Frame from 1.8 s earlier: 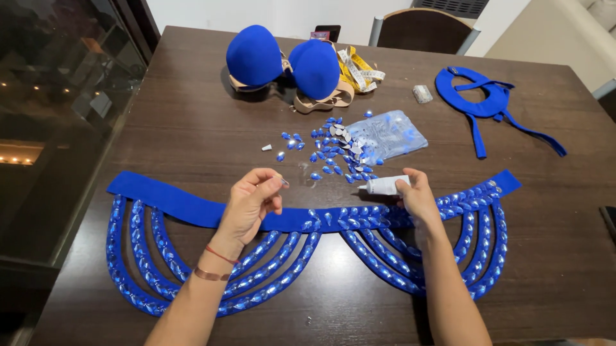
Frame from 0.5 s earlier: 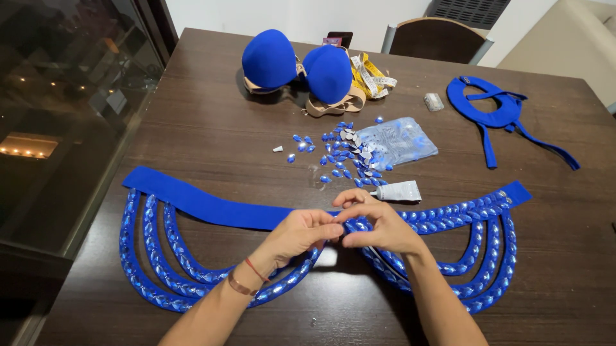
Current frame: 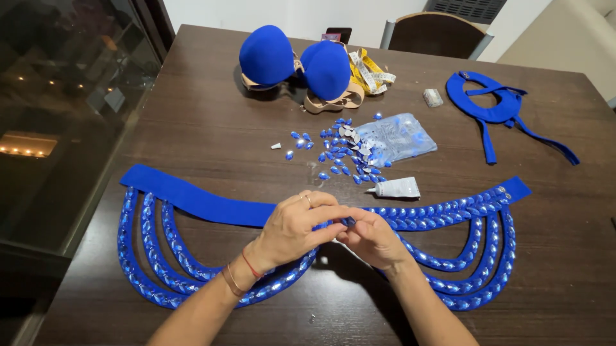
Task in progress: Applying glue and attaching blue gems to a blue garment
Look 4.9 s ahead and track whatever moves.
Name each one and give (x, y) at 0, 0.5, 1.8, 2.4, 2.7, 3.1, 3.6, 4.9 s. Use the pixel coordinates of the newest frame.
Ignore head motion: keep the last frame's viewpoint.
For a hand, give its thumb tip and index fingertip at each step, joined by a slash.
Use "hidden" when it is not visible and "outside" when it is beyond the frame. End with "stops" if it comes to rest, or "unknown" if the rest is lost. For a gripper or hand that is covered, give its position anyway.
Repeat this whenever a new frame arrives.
blue teardrop gem: (348, 222) (318, 210) (312, 216) (313, 213) (314, 213) (314, 213) (314, 212) hidden
left hand: (342, 224)/(349, 211) (315, 213)/(313, 202) (307, 220)/(309, 212) (308, 217)/(311, 209) (311, 216)/(309, 213) (309, 216)/(306, 213) (311, 210)/(310, 210) (323, 262)/(328, 222)
right hand: (358, 224)/(336, 216) (392, 202)/(366, 192) (428, 205)/(404, 191) (456, 201)/(431, 186) (453, 200)/(430, 186) (454, 200)/(430, 186) (457, 201)/(433, 187) (464, 201)/(442, 188)

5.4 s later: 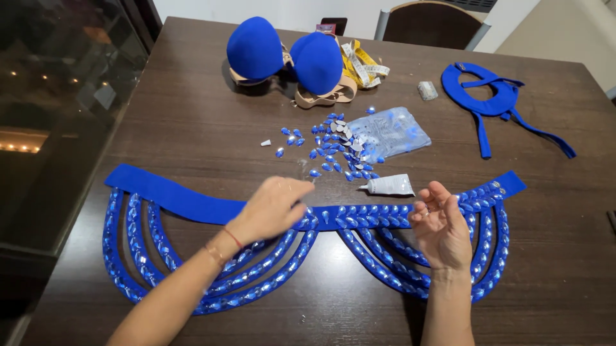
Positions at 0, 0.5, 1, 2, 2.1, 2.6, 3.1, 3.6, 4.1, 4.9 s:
glue tube: (389, 185) (389, 185) (389, 185) (389, 185) (389, 185) (389, 185) (387, 184) (388, 187) (387, 177) (419, 194)
blue teardrop gem: hidden hidden hidden hidden (331, 297) (330, 271) (306, 194) (304, 196) (315, 196) (329, 219)
left hand: (303, 206)/(315, 187) (324, 153)/(324, 151) (347, 133)/(346, 138) (332, 302)/(335, 298) (330, 294)/(334, 294) (336, 276)/(336, 267) (304, 198)/(307, 189) (302, 200)/(304, 191) (312, 200)/(313, 190) (327, 222)/(329, 212)
right hand: (454, 197)/(433, 184) (414, 195)/(415, 181) (393, 193)/(399, 178) (334, 300)/(322, 281) (335, 293)/(323, 275) (334, 266)/(338, 258) (390, 183)/(403, 169) (392, 193)/(401, 185) (392, 186)/(406, 177) (432, 172)/(424, 171)

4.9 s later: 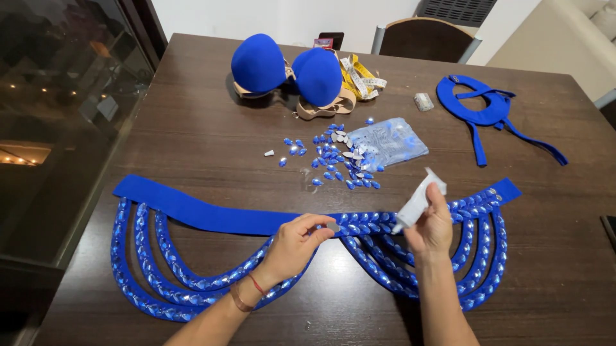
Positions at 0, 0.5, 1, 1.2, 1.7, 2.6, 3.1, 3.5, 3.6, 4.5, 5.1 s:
glue tube: (420, 202) (396, 200) (387, 218) (388, 220) (392, 225) (395, 229) (407, 225) (421, 180) (420, 182) (390, 224) (385, 228)
right hand: (432, 180)/(423, 180) (416, 193)/(400, 186) (390, 217)/(385, 206) (387, 218)/(382, 208) (391, 223)/(386, 211) (395, 223)/(389, 215) (408, 219)/(403, 211) (418, 172)/(425, 170) (417, 176)/(431, 172) (384, 224)/(387, 217) (380, 223)/(383, 223)

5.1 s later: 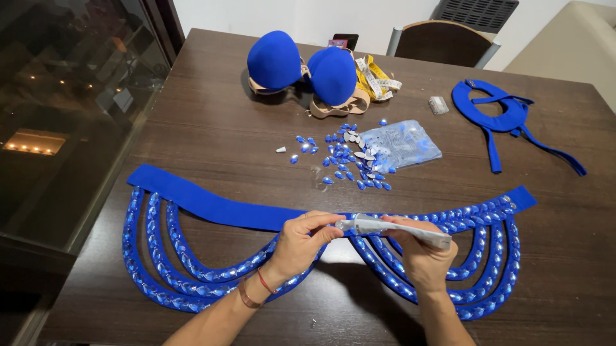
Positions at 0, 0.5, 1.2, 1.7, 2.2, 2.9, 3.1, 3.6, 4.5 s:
glue tube: (399, 229) (402, 232) (403, 193) (398, 198) stops
blue teardrop gem: (343, 225) (342, 225) (332, 213) (336, 216) (342, 219) (346, 209) (352, 209) (301, 228) (297, 233)
left hand: (341, 231)/(344, 220) (341, 231)/(343, 219) (330, 216)/(329, 205) (333, 219)/(333, 209) (341, 224)/(341, 209) (333, 214)/(339, 212) (341, 212)/(346, 210) (315, 224)/(309, 216) (306, 235)/(298, 229)
right hand: (391, 226)/(394, 226) (393, 230)/(394, 232) (404, 195)/(432, 184) (379, 199)/(391, 177) (342, 228)/(359, 198) (350, 211)/(360, 189) (357, 211)/(364, 188) (418, 193)/(426, 178) (401, 216)/(414, 190)

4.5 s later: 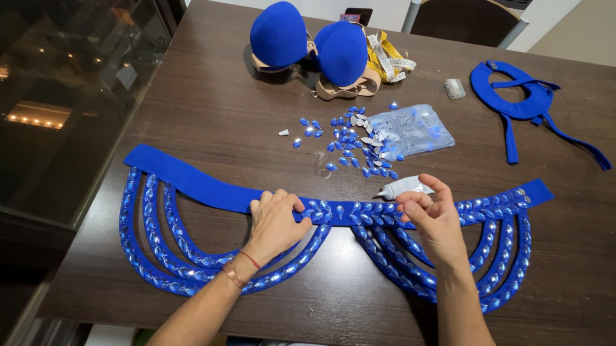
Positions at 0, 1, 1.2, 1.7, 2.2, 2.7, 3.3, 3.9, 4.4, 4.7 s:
glue tube: (404, 188) (404, 188) (404, 188) (404, 188) (404, 188) (404, 188) (399, 192) (406, 185) (444, 202) (437, 205)
left hand: (307, 220)/(299, 214) (306, 214)/(314, 209) (306, 210)/(313, 210) (306, 214)/(312, 215) (305, 211)/(309, 213) (307, 215)/(309, 214) (301, 213)/(308, 212) (323, 150)/(313, 145) (358, 119)/(353, 116) (353, 113)/(356, 114)
right hand: (407, 204)/(423, 177) (409, 204)/(422, 178) (410, 203)/(422, 178) (409, 203)/(422, 177) (411, 202)/(424, 178) (415, 200)/(428, 177) (399, 199)/(394, 177) (395, 201)/(403, 182) (437, 202)/(448, 179) (440, 222)/(433, 191)

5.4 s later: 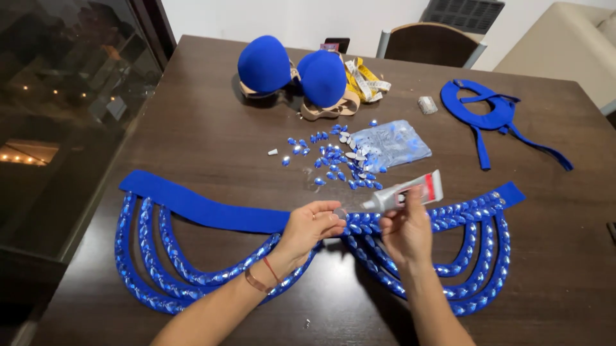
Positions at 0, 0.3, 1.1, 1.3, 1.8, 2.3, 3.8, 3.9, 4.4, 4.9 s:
glue tube: (404, 193) (375, 204) (394, 216) (394, 221) (390, 227) (385, 224) (385, 230) (384, 230) (411, 213) (379, 229)
blue teardrop gem: (340, 212) (339, 211) (334, 215) (336, 217) (342, 222) stops
left hand: (336, 219)/(337, 207) (337, 219)/(339, 203) (332, 221)/(333, 207) (334, 223)/(335, 209) (340, 228)/(342, 215) (343, 233)/(346, 219) stops
right hand: (416, 190)/(397, 196) (372, 203)/(360, 207) (384, 216)/(380, 208) (381, 219)/(381, 214) (384, 219)/(389, 218) (383, 212)/(381, 216) (388, 226)/(394, 225) (384, 225)/(390, 225) (402, 205)/(410, 209) (378, 224)/(386, 222)

